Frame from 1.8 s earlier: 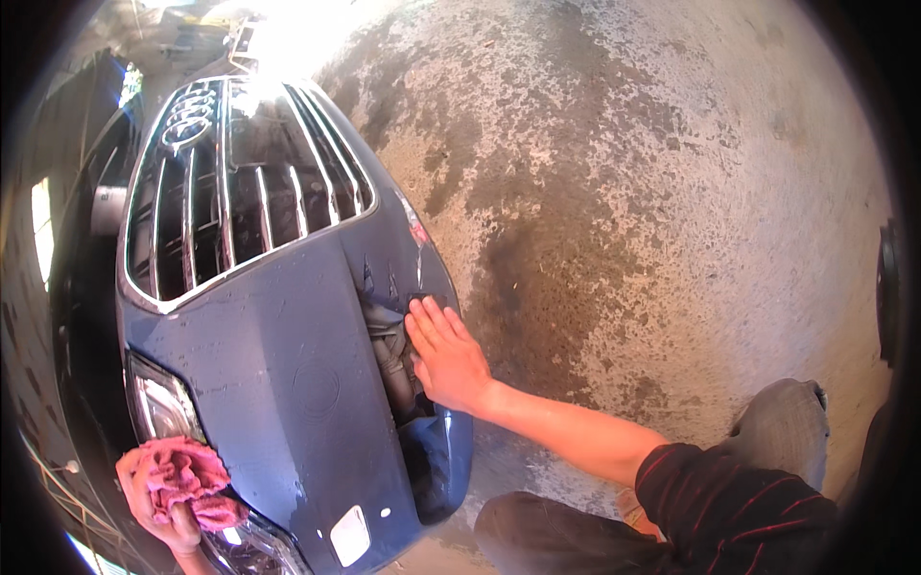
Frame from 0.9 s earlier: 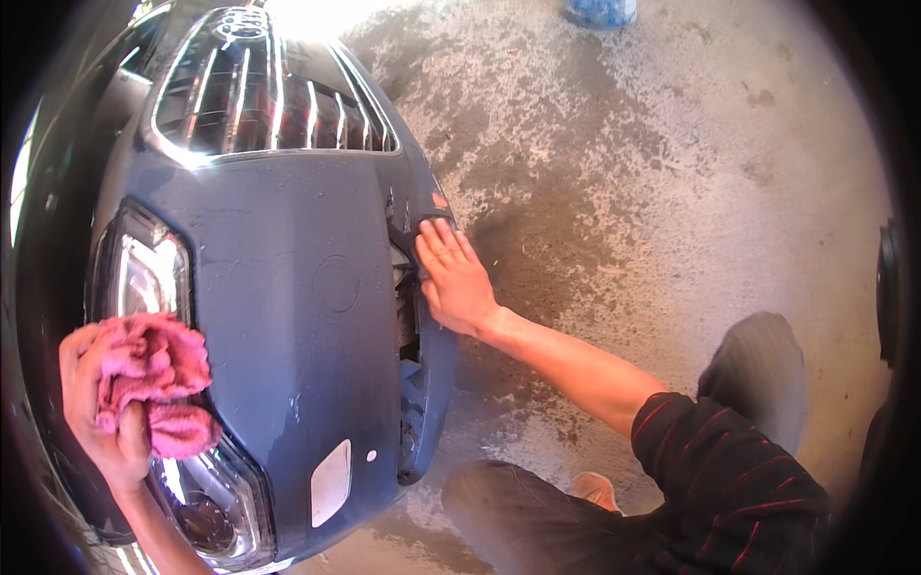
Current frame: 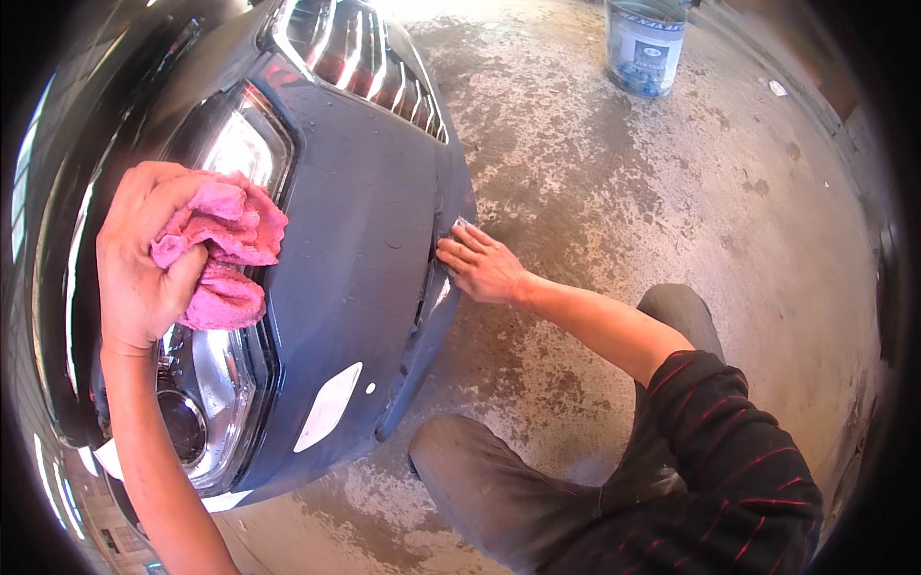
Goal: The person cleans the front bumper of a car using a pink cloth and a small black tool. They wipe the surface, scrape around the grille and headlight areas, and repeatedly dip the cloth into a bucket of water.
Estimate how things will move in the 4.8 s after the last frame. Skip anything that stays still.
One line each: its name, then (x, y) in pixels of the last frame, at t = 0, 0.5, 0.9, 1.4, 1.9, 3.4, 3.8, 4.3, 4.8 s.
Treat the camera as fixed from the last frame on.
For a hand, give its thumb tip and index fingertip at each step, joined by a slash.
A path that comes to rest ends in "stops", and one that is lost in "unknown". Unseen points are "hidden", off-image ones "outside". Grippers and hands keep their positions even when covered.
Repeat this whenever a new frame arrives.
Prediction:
pink cloth: (223, 244) (206, 237) (204, 241) (130, 229) (73, 247) (148, 259) (153, 255) (158, 257) (173, 256)
small black sanding pad: (453, 234) (431, 315) (425, 323) (397, 405) (363, 452) hidden (368, 324) (355, 297) (387, 183)
left hand: (183, 243)/(208, 186) (160, 238)/(178, 181) (165, 238)/(180, 184) (86, 236)/(86, 210) (51, 240)/(51, 192) (135, 258)/(125, 201) (145, 263)/(132, 204) (148, 265)/(133, 201) (161, 256)/(151, 195)
right hand: (454, 278)/(439, 249) (421, 368)/(413, 330) (433, 365)/(415, 331) (407, 439)/(385, 414) (369, 470)/(353, 455) (348, 332)/(363, 285) (355, 372)/(360, 321) (338, 331)/(350, 271) (355, 237)/(369, 187)

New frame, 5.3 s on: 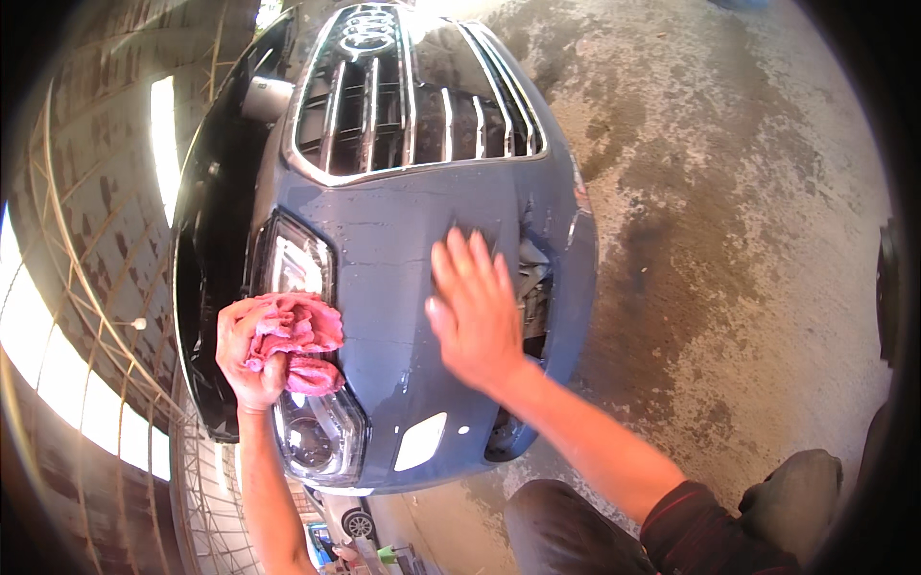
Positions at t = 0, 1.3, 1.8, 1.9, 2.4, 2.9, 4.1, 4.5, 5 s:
pink cloth: (295, 339) (326, 309) (299, 335) (295, 337) (295, 334) (293, 334) (302, 303) (295, 301) (291, 308)
small black sanding pad: (460, 241) (441, 299) (435, 385) (433, 311) (434, 239) (457, 263) (494, 204) (514, 185) (509, 177)
left hand: (283, 348)/(270, 308) (328, 305)/(300, 295) (299, 350)/(268, 304) (298, 352)/(267, 305) (297, 344)/(265, 297) (296, 348)/(264, 286) (295, 306)/(287, 274) (292, 306)/(278, 273) (288, 309)/(273, 277)
right hand: (431, 306)/(437, 248) (416, 351)/(422, 293) (414, 424)/(403, 379) (407, 373)/(402, 318) (412, 311)/(410, 250) (429, 340)/(428, 281) (462, 243)/(488, 197) (488, 205)/(508, 173) (484, 191)/(502, 168)

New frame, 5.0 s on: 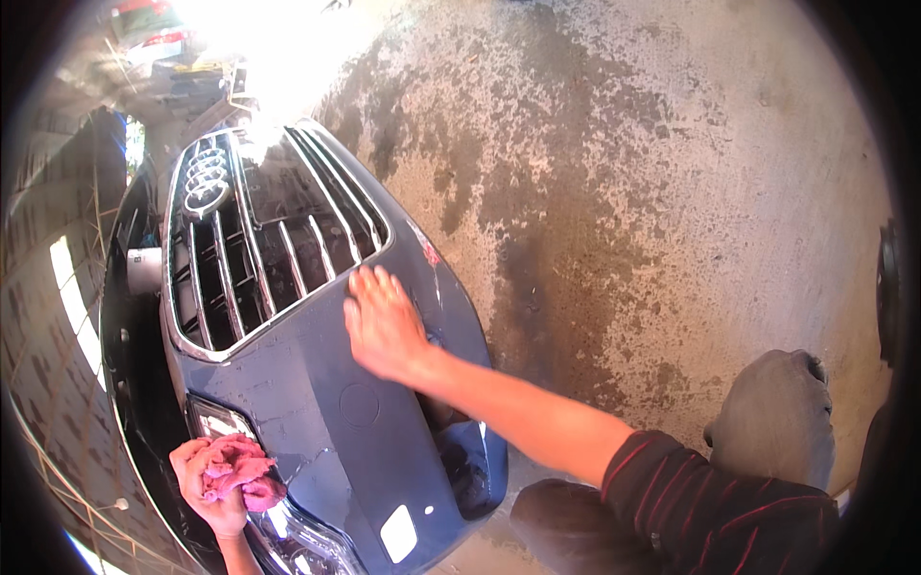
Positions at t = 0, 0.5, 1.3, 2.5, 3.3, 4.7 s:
pink cloth: (239, 470) (238, 470) (241, 467) (242, 469) (258, 412) (244, 481)
small black sanding pad: (366, 282) hidden hidden (326, 399) (352, 388) (327, 394)
left hand: (237, 472)/(212, 449) (237, 474)/(212, 453) (241, 469)/(217, 448) (241, 469)/(219, 449) (238, 400)/(236, 387) (242, 482)/(214, 458)
right hand: (348, 306)/(358, 274) (301, 348)/(311, 306) (314, 341)/(318, 311) (331, 449)/(317, 395) (345, 432)/(337, 376) (335, 454)/(313, 407)

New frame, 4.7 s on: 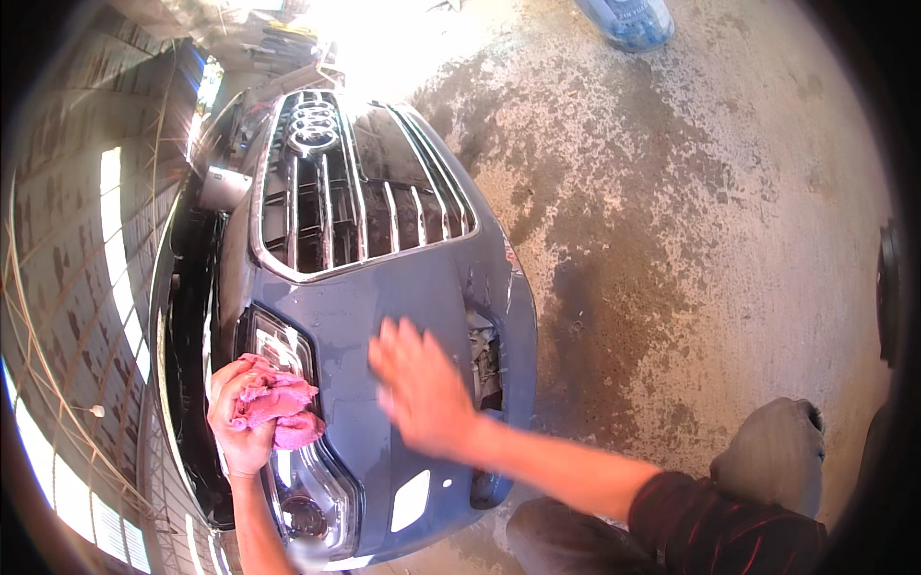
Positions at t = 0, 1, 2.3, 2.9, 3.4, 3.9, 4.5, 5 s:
pink cloth: (278, 404) (290, 379) (304, 394) (282, 380) (280, 380) (284, 377) (281, 379) (289, 372)
small black sanding pad: (391, 342) (365, 326) (363, 392) (356, 323) (364, 340) (387, 404) (382, 309) (362, 276)
left hand: (274, 405)/(255, 373) (278, 381)/(261, 350) (284, 384)/(283, 366) (262, 374)/(256, 360) (262, 374)/(256, 359) (265, 377)/(258, 360) (267, 378)/(255, 359) (278, 365)/(262, 349)
right hand: (380, 402)/(374, 351) (372, 377)/(354, 327) (376, 440)/(346, 399) (359, 376)/(340, 327) (360, 395)/(345, 347) (394, 431)/(369, 388) (383, 352)/(377, 301) (376, 321)/(354, 269)

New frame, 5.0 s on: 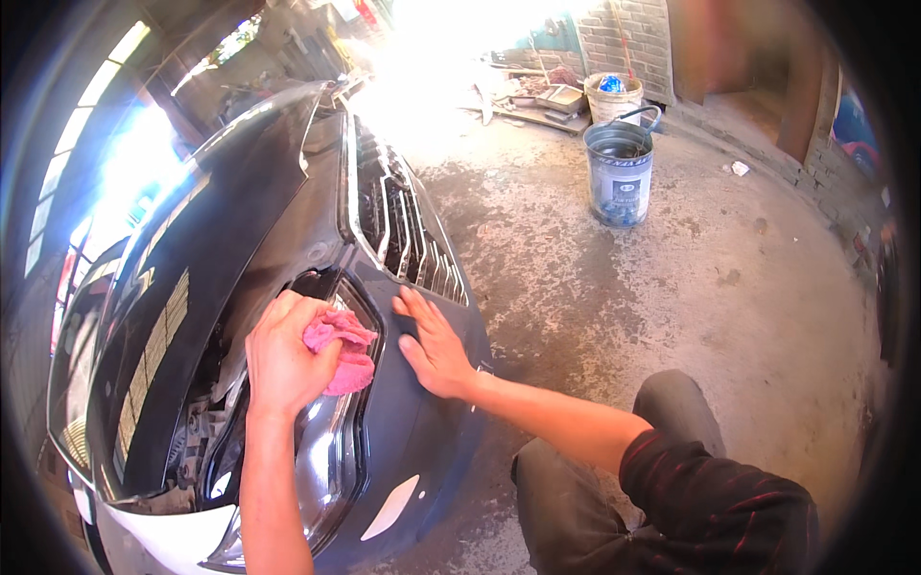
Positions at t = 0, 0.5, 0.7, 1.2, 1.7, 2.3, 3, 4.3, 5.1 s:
pink cloth: (341, 348) (347, 352) (348, 347) (373, 313) (316, 334) (324, 330) (341, 312) (330, 310) (328, 312)
small black sanding pad: (409, 302) (445, 319) (383, 335) (436, 325) (399, 329) (401, 339) (415, 339) (379, 281) (352, 253)
left hand: (329, 337)/(326, 315) (340, 358)/(330, 314) (332, 348)/(336, 302) (362, 289)/(360, 284) (302, 320)/(305, 296) (312, 315)/(311, 291) (335, 300)/(327, 281) (323, 302)/(314, 278) (320, 302)/(312, 279)
right hand: (403, 341)/(402, 294) (445, 353)/(429, 320) (389, 379)/(369, 338) (434, 358)/(423, 323) (408, 365)/(393, 327) (395, 379)/(392, 328) (418, 379)/(398, 339) (383, 325)/(367, 280) (355, 299)/(337, 259)

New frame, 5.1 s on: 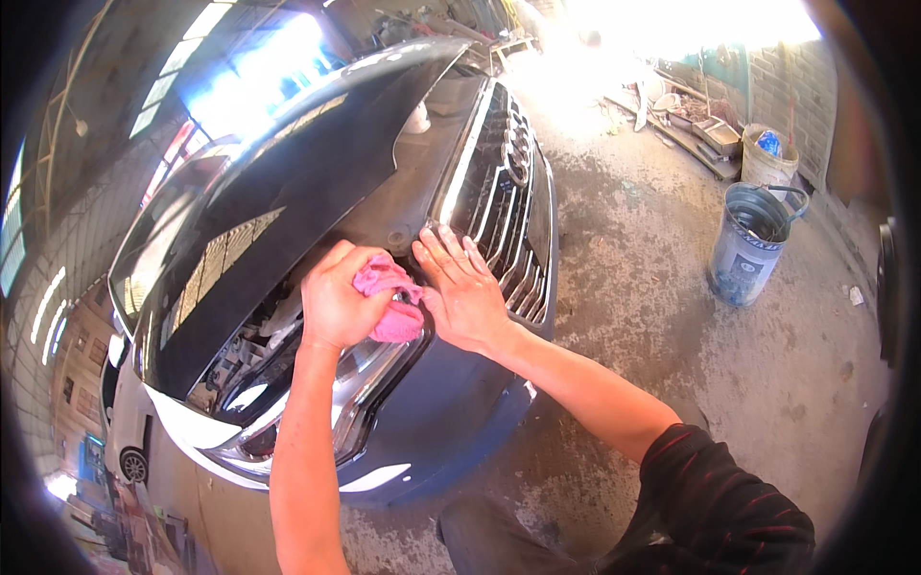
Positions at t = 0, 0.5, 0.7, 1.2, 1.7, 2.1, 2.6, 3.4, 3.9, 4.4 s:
pink cloth: (390, 298) (392, 295) (388, 296) (397, 290) (394, 286) (392, 280) stops
small black sanding pad: (436, 244) (485, 346) (514, 280) (442, 227) (423, 247) (427, 242) (431, 252) (431, 257) (434, 259) (458, 293)
left hand: (386, 285)/(385, 261) (383, 285)/(386, 261) (382, 286)/(381, 263) (397, 281)/(389, 254) (394, 274)/(386, 250) stops
right hand: (423, 291)/(420, 245) (482, 376)/(479, 337) (532, 270)/(525, 269) (461, 247)/(438, 229) (444, 267)/(420, 253) (449, 259)/(430, 249) (459, 266)/(432, 256) (455, 277)/(426, 263) (457, 282)/(430, 268) (473, 327)/(449, 326)

